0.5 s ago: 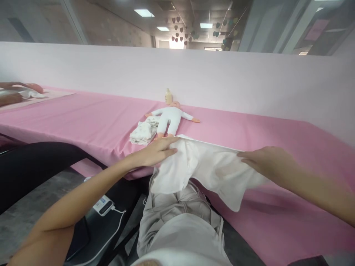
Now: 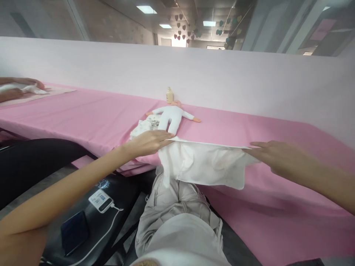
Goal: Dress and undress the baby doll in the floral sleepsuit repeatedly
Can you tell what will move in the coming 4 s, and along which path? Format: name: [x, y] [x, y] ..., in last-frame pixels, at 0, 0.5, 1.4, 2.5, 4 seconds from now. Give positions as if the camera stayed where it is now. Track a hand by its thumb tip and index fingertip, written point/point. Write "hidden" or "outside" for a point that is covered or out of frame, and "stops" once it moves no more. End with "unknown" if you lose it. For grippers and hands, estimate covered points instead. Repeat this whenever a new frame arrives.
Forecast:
white baby shirt with green print: [204, 163] [216, 234] [190, 188] [180, 178] [189, 228]
left hand: [165, 143]/[175, 143] [181, 194]/[175, 211] [194, 161]/[190, 161] [181, 154]/[176, 160] [178, 204]/[181, 181]
right hand: [270, 155]/[249, 156] [256, 197]/[256, 206] [200, 160]/[202, 166] [187, 191]/[192, 190] unknown

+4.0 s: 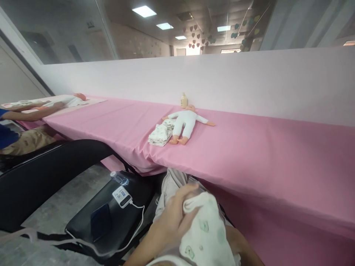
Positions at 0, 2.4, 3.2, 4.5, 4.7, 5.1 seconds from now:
white baby shirt with green print: [204, 233] [167, 122] stops
floral sleepsuit top: hidden [211, 167] [268, 156] [199, 105] [207, 115] [205, 110]
floral sleepsuit pants: hidden [221, 194] [270, 174] [273, 168] stops
left hand: [194, 205]/[196, 183] [214, 190]/[217, 183] [215, 203]/[223, 198] [220, 117]/[218, 120] [210, 119]/[213, 118] [193, 101]/[198, 100]

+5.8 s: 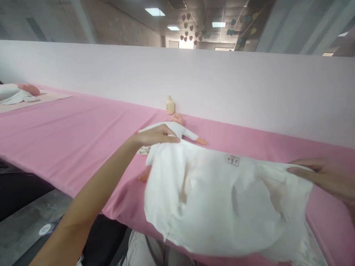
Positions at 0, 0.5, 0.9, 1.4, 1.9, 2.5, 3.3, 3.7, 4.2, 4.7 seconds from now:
baby doll with white body: [169, 129] [169, 129] [171, 132] [171, 121] [207, 169] [212, 162] [212, 154] [210, 159] [209, 159] hidden
floral sleepsuit top: [225, 203] [216, 159] [213, 159] [213, 159] [213, 159] [213, 159] [192, 158] [183, 158] [185, 159] [187, 162]
left hand: [179, 141]/[165, 146] [185, 138]/[184, 135] [172, 128]/[164, 124] [174, 118]/[168, 109] [209, 163]/[204, 140] [205, 159]/[204, 156] unknown
right hand: [285, 170]/[280, 169] [237, 151]/[238, 153] [198, 141]/[196, 141] [180, 123]/[181, 123] [222, 157]/[221, 156] [217, 156]/[216, 152] [198, 146]/[194, 137] [195, 147]/[192, 145] [204, 148]/[200, 143] unknown

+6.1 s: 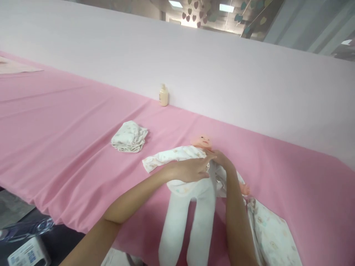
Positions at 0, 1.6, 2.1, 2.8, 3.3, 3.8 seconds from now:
baby doll with white body: [195, 185] [202, 183] [201, 178] [193, 178] [196, 180] [196, 180]
floral sleepsuit top: [186, 157] [186, 159] [188, 157] [188, 156] [192, 168] [203, 166]
left hand: [209, 172]/[215, 159] [223, 160]/[236, 150] [219, 153]/[229, 148] [216, 156]/[221, 153] [220, 145]/[217, 152] [204, 146]/[206, 143]
right hand: [204, 151]/[210, 160] [220, 157]/[220, 150] [245, 152]/[244, 153] [239, 149]/[238, 148] [213, 164]/[213, 160] [202, 174]/[190, 173]

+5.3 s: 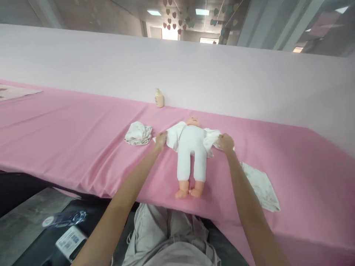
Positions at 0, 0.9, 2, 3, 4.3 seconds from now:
floral sleepsuit top: [179, 136] [174, 144] stops
floral sleepsuit pants: [262, 186] [234, 227] [202, 188] [204, 185] [206, 184]
left hand: [169, 135]/[170, 135] outside/[240, 254] [202, 155]/[200, 155] [202, 167]/[205, 162] unknown
right hand: [220, 137]/[218, 139] outside/[237, 255] [206, 155]/[209, 160] [210, 155]/[206, 151] [204, 166]/[199, 161]

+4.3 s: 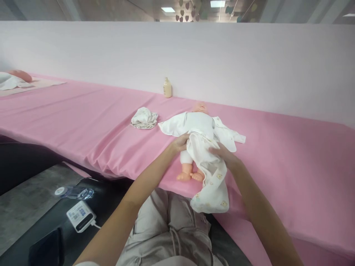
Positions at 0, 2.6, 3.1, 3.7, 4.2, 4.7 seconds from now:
baby doll with white body: [198, 132] hidden [192, 120] [195, 132] [195, 130] [193, 128]
floral sleepsuit pants: [210, 171] [192, 153] [194, 159] [195, 168] [195, 167] [192, 154]
right hand: [208, 145]/[203, 142] [198, 117]/[195, 119] [186, 130]/[184, 126] [185, 162]/[177, 155] [197, 149]/[198, 144] [186, 123]/[191, 126]

